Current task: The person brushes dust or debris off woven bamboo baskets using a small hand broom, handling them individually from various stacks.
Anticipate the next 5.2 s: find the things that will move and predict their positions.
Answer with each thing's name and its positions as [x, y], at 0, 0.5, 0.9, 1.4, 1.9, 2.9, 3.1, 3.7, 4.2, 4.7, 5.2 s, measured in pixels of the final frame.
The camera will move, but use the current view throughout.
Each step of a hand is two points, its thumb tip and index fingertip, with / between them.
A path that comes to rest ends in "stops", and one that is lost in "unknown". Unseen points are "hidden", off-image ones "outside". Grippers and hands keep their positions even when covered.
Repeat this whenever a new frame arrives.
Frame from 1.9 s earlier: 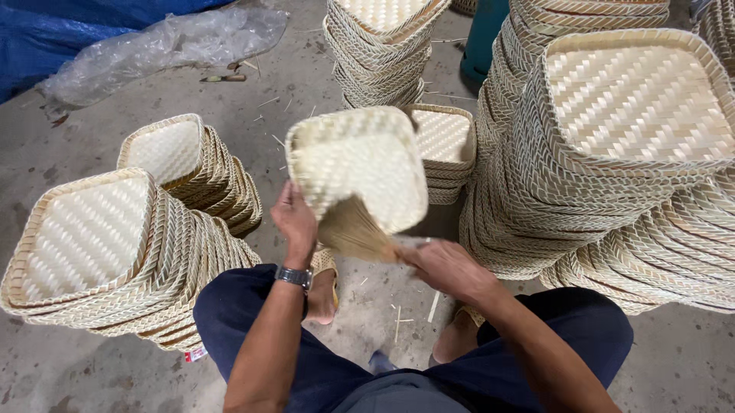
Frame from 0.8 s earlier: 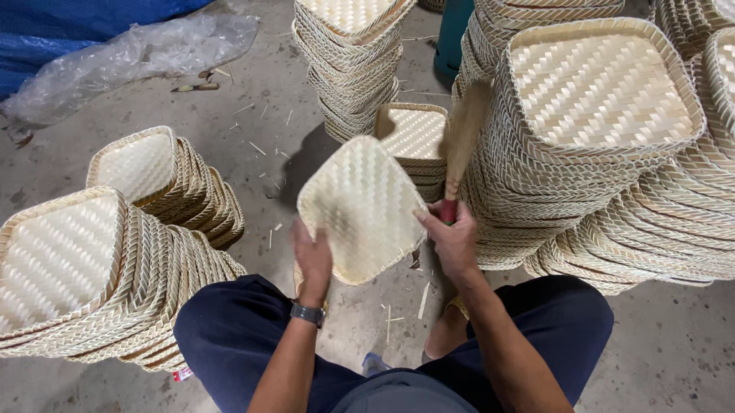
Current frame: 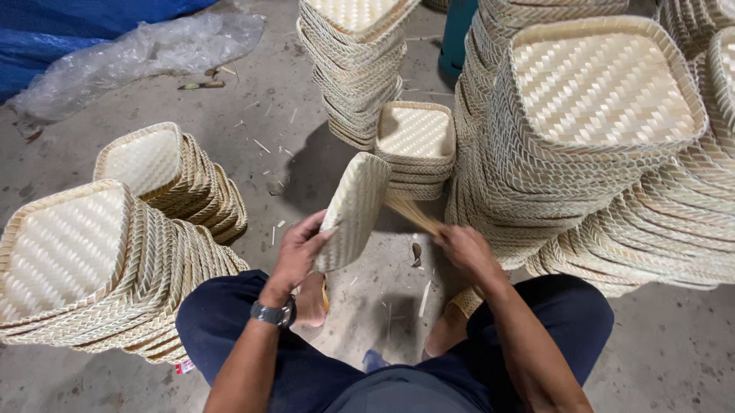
small straw hand broom: [418, 216] [413, 208] [398, 221] [324, 213] [378, 173] [408, 282] [405, 280] [400, 281] [399, 284] [400, 298] [406, 307]
square woven bamboo basket: [353, 212] [331, 215] [323, 199] [320, 179] [345, 207] [419, 112] [420, 116] [412, 124] stops
left hand: [331, 234]/[334, 215] [288, 235]/[295, 210] [291, 228]/[292, 205] [295, 212]/[292, 198] [329, 236]/[332, 216] [401, 152]/[407, 152] [403, 155]/[409, 155] [389, 164]/[403, 151] [127, 190]/[108, 178] [48, 292]/[20, 323] [28, 291]/[3, 304]
right hand: [436, 236]/[436, 232] [434, 227]/[434, 215] [430, 238]/[417, 234] [381, 256]/[362, 238] [412, 214]/[401, 203] [424, 300]/[430, 298] [422, 301]/[426, 295] [422, 297]/[423, 296] [418, 298]/[420, 293] [416, 293]/[421, 289] [413, 287]/[416, 299]

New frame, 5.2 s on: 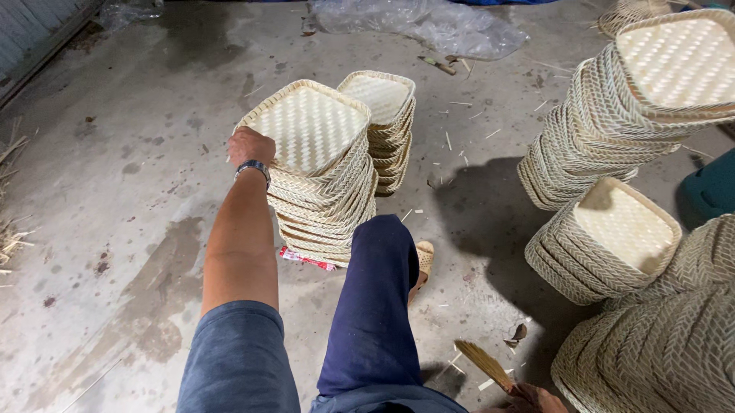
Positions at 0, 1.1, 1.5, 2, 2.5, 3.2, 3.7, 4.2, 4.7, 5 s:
small straw hand broom: [491, 368] [575, 150] [501, 224] [696, 199] outside [609, 282] [699, 268] [674, 261] [571, 266] [554, 255]
square woven bamboo basket: [303, 126] [544, 160] [572, 155] [582, 219] [580, 265] [542, 194] [528, 219] [548, 283] [533, 271] [531, 284]
left hand: [258, 138]/[240, 136] [446, 122]/[466, 92] [478, 144]/[479, 118] [489, 191]/[486, 165] [482, 194]/[476, 170] [474, 173]/[481, 175] [451, 209]/[460, 206] [499, 333]/[518, 313] [484, 252]/[493, 242] [483, 254]/[492, 244]
right hand: [516, 359]/[503, 369] [578, 229]/[579, 197] [550, 280]/[543, 252] [631, 274]/[654, 251] [686, 296]/[704, 296] [621, 331]/[607, 310] [638, 308]/[642, 317] [623, 300]/[617, 300] [570, 319]/[593, 298] [566, 318]/[569, 301]

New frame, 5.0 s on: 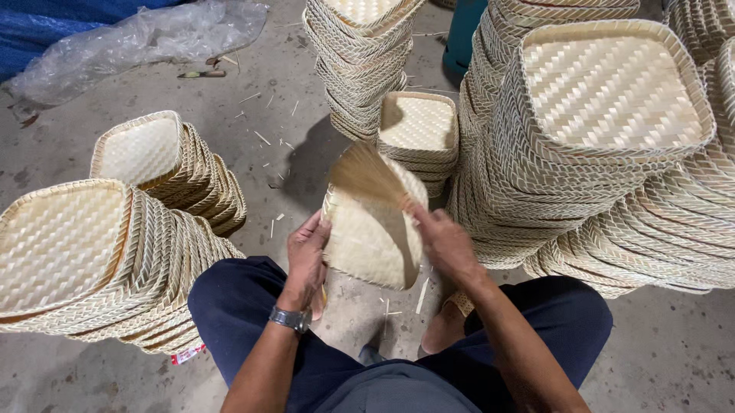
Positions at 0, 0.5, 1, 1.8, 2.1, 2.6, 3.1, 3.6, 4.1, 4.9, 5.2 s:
small straw hand broom: [381, 184] [339, 235] [387, 248] [393, 280] [388, 280] [387, 285] [389, 282] [376, 294] [374, 309] [423, 155] [466, 189]
square woven bamboo basket: [373, 220] [326, 162] [341, 168] [421, 103] [424, 112] stops
square woven bamboo basket: [57, 247] [57, 247] [57, 247] [57, 247] [57, 247] [57, 247] [57, 247] [57, 247] [64, 230] [253, 148] [354, 214]
left hand: [328, 221]/[333, 207] [297, 204]/[297, 186] [315, 198]/[314, 188] [397, 139]/[398, 140] [397, 143]/[402, 146] [400, 152]/[407, 145] [330, 186]/[329, 165] [86, 279]/[82, 282] [121, 266]/[112, 270] [290, 255]/[295, 223] [365, 305]/[374, 283]
right hand: [417, 225]/[413, 210] [393, 270]/[375, 258] [416, 274]/[401, 262] [414, 300]/[412, 292] [414, 302]/[408, 290] [412, 306]/[412, 298] [411, 299]/[410, 293] [400, 307]/[398, 300] [400, 315]/[395, 303] [409, 211]/[406, 209] [427, 231]/[431, 227]

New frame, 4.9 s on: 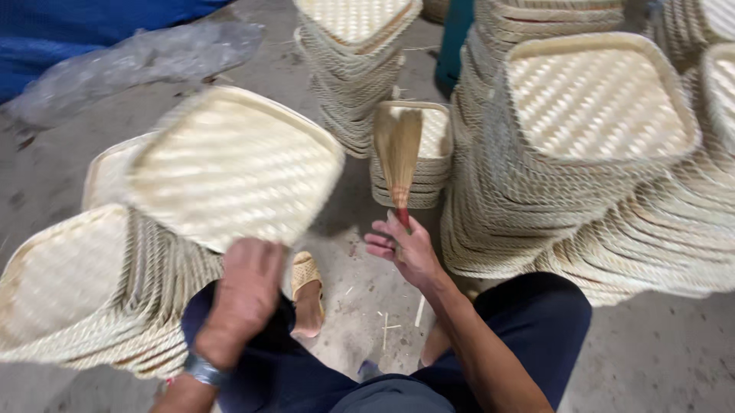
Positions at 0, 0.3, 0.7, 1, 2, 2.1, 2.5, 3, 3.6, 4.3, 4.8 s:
small straw hand broom: [400, 166] [444, 196] [435, 204] [406, 191] [406, 203] [423, 163] [429, 164] [373, 180] [337, 248] [409, 192] [395, 168]
square woven bamboo basket: [233, 170] [338, 228] [335, 258] [319, 245] [330, 212] [336, 212] [354, 233] [336, 243] [310, 208] [308, 222] [329, 249]
left hand: [275, 273]/[278, 241] [353, 317]/[360, 294] [267, 245]/[273, 243] [262, 242]/[266, 231] [256, 236]/[269, 228] [261, 244]/[270, 230] [357, 288]/[336, 251] [290, 255]/[293, 242] [249, 230]/[258, 223] [254, 265]/[247, 243] [259, 268]/[277, 254]
right hand: [390, 222]/[387, 219] [409, 239]/[414, 235] [412, 253]/[419, 244] [411, 243]/[419, 229] [402, 228]/[408, 213] [419, 214]/[429, 211] [410, 216]/[421, 207] [419, 226]/[418, 201] [381, 268]/[369, 257] [394, 239]/[395, 238] [392, 228]/[396, 220]

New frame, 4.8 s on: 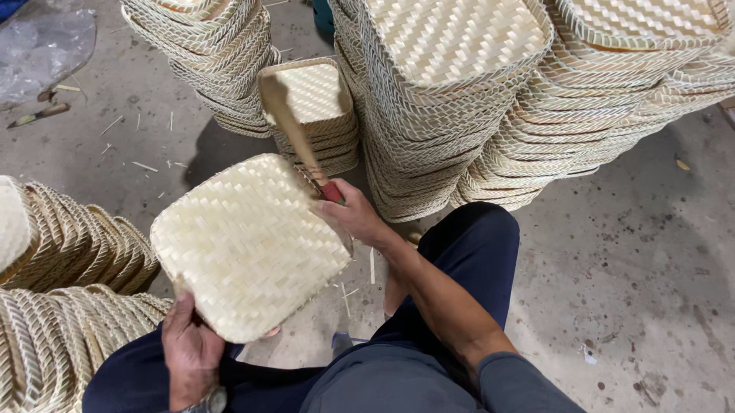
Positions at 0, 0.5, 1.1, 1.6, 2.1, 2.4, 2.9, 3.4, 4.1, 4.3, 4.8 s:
small straw hand broom: [299, 140] [214, 315] [327, 252] [330, 268] [323, 271] [322, 271] [319, 269] [325, 277] [332, 286] [337, 283] [184, 182]
square woven bamboo basket: [250, 247] [210, 222] [260, 139] [295, 81] [301, 78] [299, 78] [297, 84] [294, 90] stops
left hand: [176, 291]/[196, 270] [192, 267]/[198, 255] [244, 193]/[240, 175] [308, 132]/[309, 126] [310, 127]/[315, 122] [317, 130]/[315, 109] [269, 119]/[258, 113] [22, 232]/[4, 223] outside outside outside
right hand: [314, 205]/[318, 195] [312, 321]/[290, 305] [355, 274]/[362, 267] [359, 288]/[364, 278] [353, 293]/[357, 282] [352, 291]/[355, 279] [344, 288]/[353, 278] [354, 290]/[355, 281] [357, 289]/[360, 279] [366, 287]/[367, 278] [257, 218]/[242, 186]

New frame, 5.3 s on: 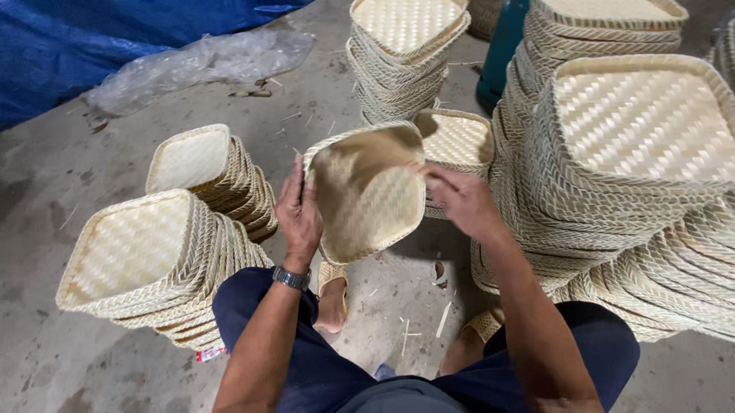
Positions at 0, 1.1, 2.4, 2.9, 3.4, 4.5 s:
small straw hand broom: [379, 161] [465, 193] [406, 256] [461, 185] [472, 170] [373, 265]
square woven bamboo basket: [365, 192] [385, 227] [375, 216] [389, 233] [396, 228] [343, 206]
left hand: [309, 179]/[295, 158] [332, 258]/[314, 242] [319, 232]/[310, 216] [332, 255]/[320, 243] [374, 276]/[376, 259] [320, 229]/[315, 214]
right hand: [432, 182]/[423, 165] [438, 240]/[443, 237] [428, 294]/[425, 288] [447, 239]/[455, 224] [467, 221]/[479, 205] [421, 294]/[412, 280]

